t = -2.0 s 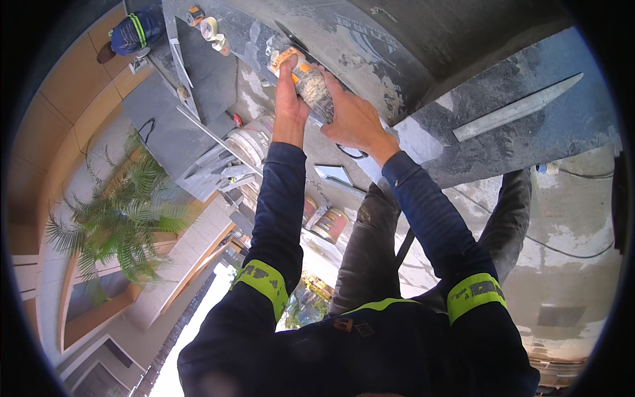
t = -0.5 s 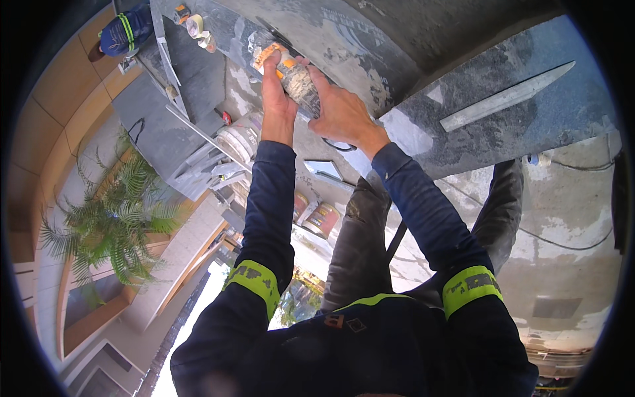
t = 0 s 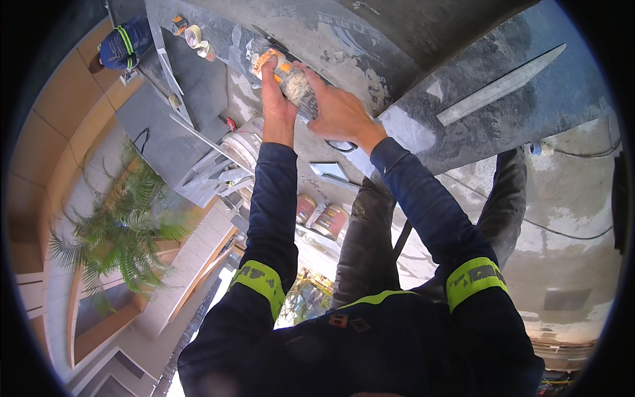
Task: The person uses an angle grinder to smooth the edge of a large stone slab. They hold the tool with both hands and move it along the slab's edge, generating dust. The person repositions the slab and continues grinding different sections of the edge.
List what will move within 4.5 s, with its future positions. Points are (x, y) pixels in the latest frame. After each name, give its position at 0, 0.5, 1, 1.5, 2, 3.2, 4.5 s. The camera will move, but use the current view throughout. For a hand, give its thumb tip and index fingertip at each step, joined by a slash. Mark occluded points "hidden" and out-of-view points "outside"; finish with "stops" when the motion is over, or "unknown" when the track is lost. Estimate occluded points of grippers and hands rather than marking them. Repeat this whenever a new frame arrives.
right hand: (318, 122)/(308, 70) (323, 127)/(309, 67) (322, 126)/(308, 68) (314, 122)/(304, 65) (318, 129)/(309, 71) (322, 132)/(312, 72) (330, 133)/(315, 73)

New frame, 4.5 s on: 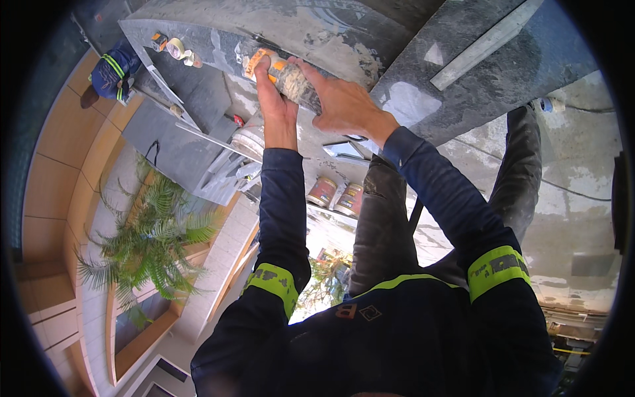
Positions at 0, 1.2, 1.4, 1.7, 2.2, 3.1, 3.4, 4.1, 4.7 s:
dusty orange angle grinder: (290, 80) (289, 81) (291, 81) (292, 81) (293, 81) (297, 84) (296, 83) (301, 85) (303, 87)
left hand: (262, 58)/(275, 55) (265, 58)/(276, 55) (263, 59)/(278, 55) (266, 59)/(279, 56) (267, 59)/(279, 57) (269, 61)/(282, 58) (270, 60)/(282, 58) (274, 63)/(287, 60) (276, 64)/(289, 61)
right hand: (325, 116)/(298, 59) (325, 117)/(301, 60) (325, 120)/(302, 62) (328, 122)/(305, 64) (328, 120)/(305, 63) (333, 123)/(307, 65) (333, 123)/(308, 66) (337, 126)/(313, 66) (339, 127)/(312, 66)

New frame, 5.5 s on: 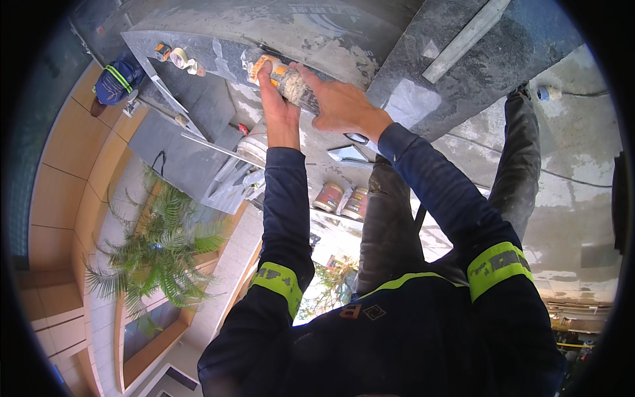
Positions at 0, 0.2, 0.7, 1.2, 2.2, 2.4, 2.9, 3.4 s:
dusty orange angle grinder: (290, 83) (300, 88) (307, 92) (311, 93) (305, 90) (316, 94) stops
left hand: (263, 64)/(278, 61) (275, 68)/(287, 66) (280, 69)/(291, 66) (283, 72)/(295, 68) (278, 67)/(290, 63) (287, 72)/(299, 67) stops
right hand: (325, 117)/(298, 62) (336, 126)/(309, 68) (341, 131)/(317, 74) (344, 131)/(318, 71) (337, 126)/(311, 68) (350, 132)/(323, 73) stops

